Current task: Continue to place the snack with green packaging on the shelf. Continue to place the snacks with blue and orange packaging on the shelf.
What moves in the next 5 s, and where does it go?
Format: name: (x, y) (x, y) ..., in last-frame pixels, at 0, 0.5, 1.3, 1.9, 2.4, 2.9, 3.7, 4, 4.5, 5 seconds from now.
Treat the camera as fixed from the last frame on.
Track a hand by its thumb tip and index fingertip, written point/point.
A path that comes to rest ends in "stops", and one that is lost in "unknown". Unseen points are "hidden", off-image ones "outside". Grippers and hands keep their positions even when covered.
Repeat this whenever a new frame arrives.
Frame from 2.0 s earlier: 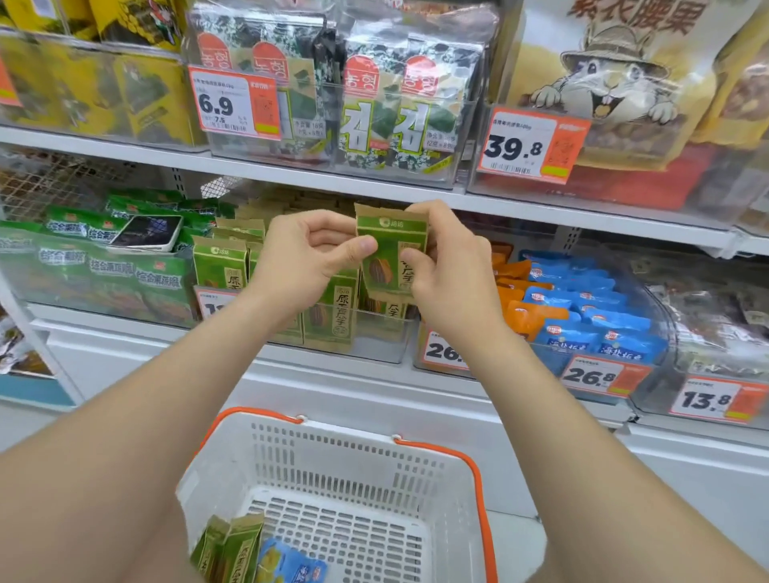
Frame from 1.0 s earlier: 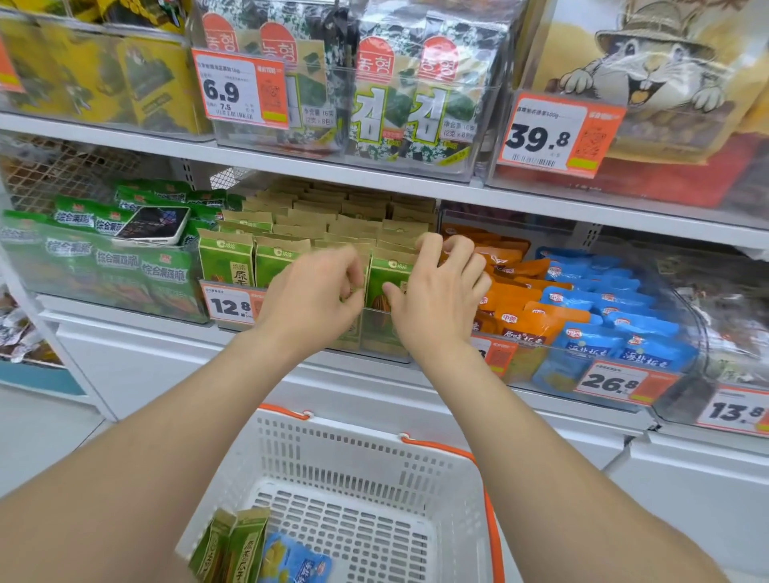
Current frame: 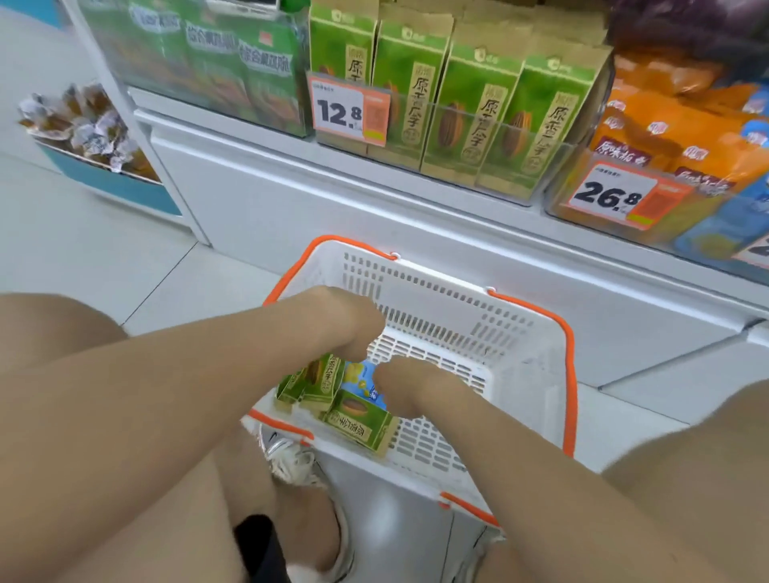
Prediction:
green sunflower seed pack: (361, 421) (355, 414) (394, 326) (488, 174) (595, 43) (552, 107) (537, 128) stops
left hand: (362, 349)/(358, 343) (366, 331)/(362, 332) (417, 321)/(398, 302) (467, 123)/(497, 134) (499, 68)/(498, 66) (478, 167)/(498, 112) (420, 207)/(428, 198) (376, 275)/(386, 267) (343, 307)/(342, 312) (355, 311)/(358, 318)
right hand: (401, 390)/(400, 398) (393, 437)/(387, 435) (439, 288)/(423, 273) (527, 139)/(524, 142) (610, 42)/outside (570, 99)/(607, 55) (508, 160)/(498, 152) (433, 277)/(423, 272) (401, 357)/(402, 355) (368, 396)/(385, 383)

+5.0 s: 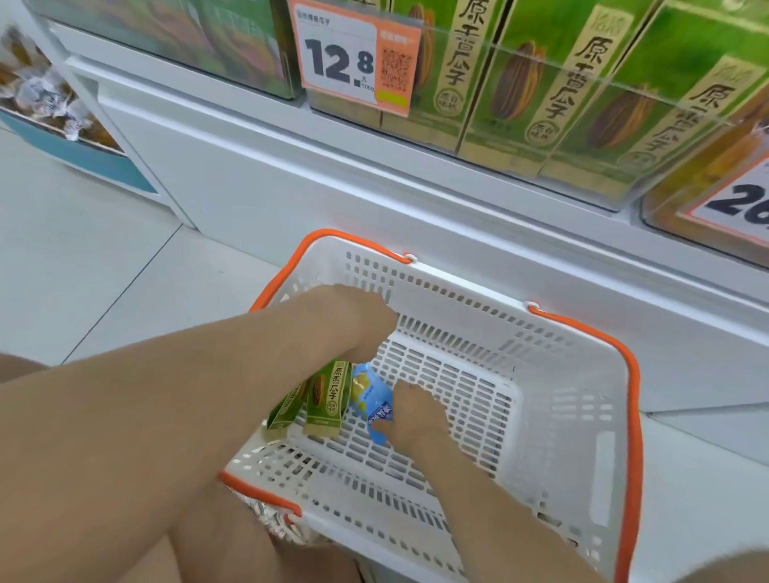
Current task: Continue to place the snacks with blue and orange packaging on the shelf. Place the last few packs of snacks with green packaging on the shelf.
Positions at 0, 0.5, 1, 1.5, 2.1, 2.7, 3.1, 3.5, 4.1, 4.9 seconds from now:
blue snack pouch: (374, 403) (388, 350) (599, 306) outside outside outside outside outside outside outside
left hand: (361, 333)/(365, 339) (362, 328)/(379, 302) (597, 290)/(563, 252) outside outside outside outside outside outside (712, 217)/outside
right hand: (376, 421)/(397, 405) (411, 332)/(401, 332) (616, 263)/(639, 259) outside outside outside outside outside outside outside/(729, 317)

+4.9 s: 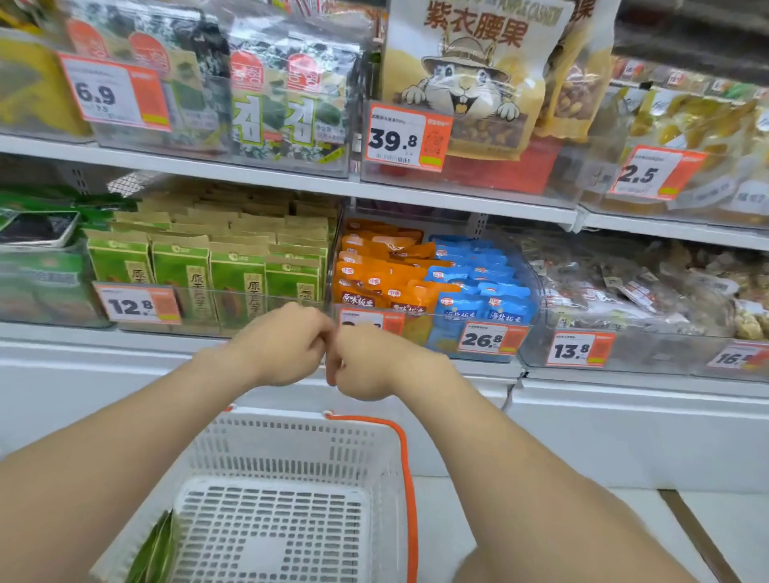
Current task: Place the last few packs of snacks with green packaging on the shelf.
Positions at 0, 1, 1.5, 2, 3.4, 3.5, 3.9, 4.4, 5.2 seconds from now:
green sunflower seed pack: (162, 551) (162, 551) (150, 534) (258, 502) (249, 429) (246, 418) (240, 340) (268, 267) (272, 262)
left hand: (306, 342)/(318, 359) outside/(178, 557) (158, 563)/(181, 548) (239, 492)/(249, 477) (275, 462)/(267, 421) (271, 452)/(263, 409) (266, 382)/(256, 337) (228, 308)/(234, 290) (251, 290)/(248, 275)
right hand: (349, 369)/(336, 382) (287, 536)/(279, 542) (277, 541)/(270, 544) (268, 502)/(283, 486) (282, 363)/(274, 386) (282, 362)/(268, 379) (237, 270)/(256, 311) (250, 208)/(266, 219) (279, 246)/(253, 229)

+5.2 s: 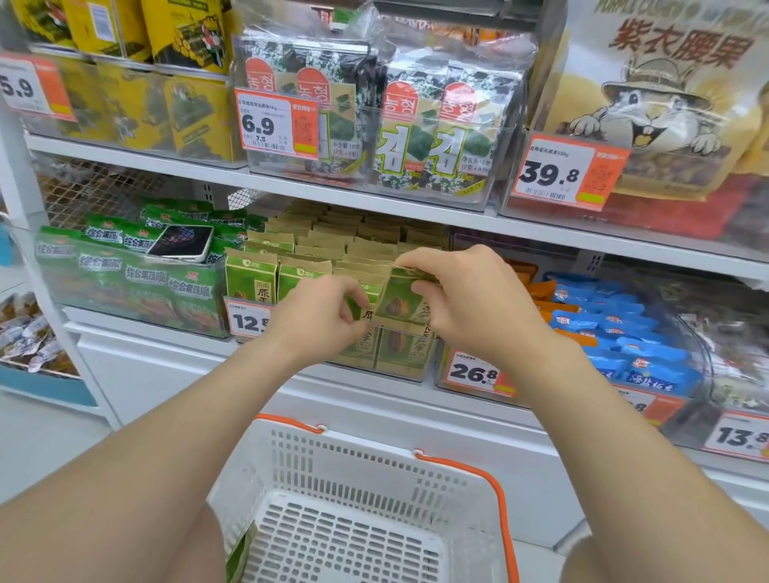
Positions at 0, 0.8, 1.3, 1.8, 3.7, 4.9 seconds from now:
green sunflower seed pack: (405, 298) (413, 305) (410, 326) (401, 324) stops
green sunflower seed pack: (240, 554) (240, 554) (240, 554) (240, 554) (238, 506) (312, 364)
left hand: (371, 321)/(369, 305) (400, 319)/(375, 328) (400, 310)/(382, 318) (367, 342)/(353, 355) (227, 440)/(235, 435) (313, 291)/(322, 335)
right hand: (418, 283)/(393, 263) (408, 302)/(403, 255) (406, 296)/(413, 280) (412, 323)/(402, 320) (267, 501)/(273, 457) (364, 326)/(360, 355)

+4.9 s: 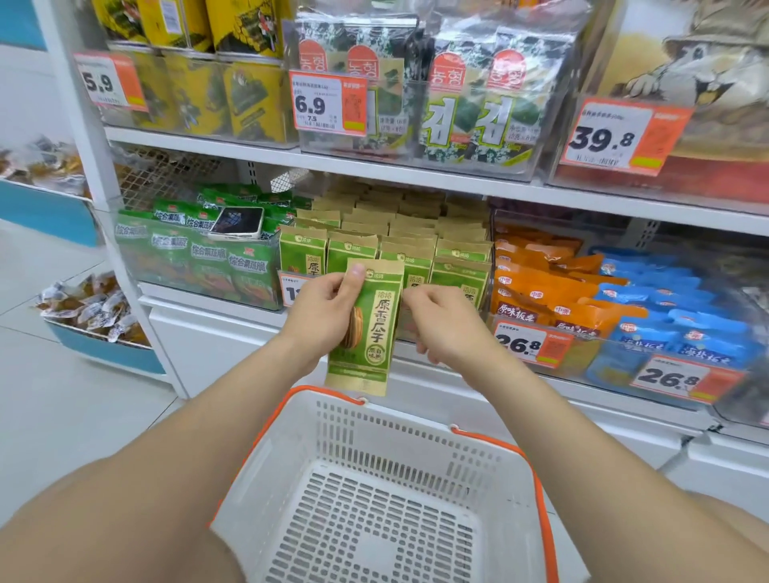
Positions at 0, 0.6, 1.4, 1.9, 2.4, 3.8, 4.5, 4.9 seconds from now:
green sunflower seed pack: (367, 326) (384, 244) (341, 245) (345, 266) (346, 272) (354, 275) stops
left hand: (364, 261)/(371, 303) (305, 254)/(317, 247) (311, 291)/(317, 269) (310, 298)/(315, 276) (316, 298)/(314, 278) (462, 280)/(467, 237) (615, 318)/(607, 281) (626, 304)/(596, 285)
right hand: (411, 295)/(406, 323) (397, 246)/(417, 221) (335, 235)/(346, 200) (342, 261)/(362, 238) (343, 250)/(356, 243) (488, 272)/(477, 248) (634, 292)/(633, 273) (635, 291)/(634, 281)

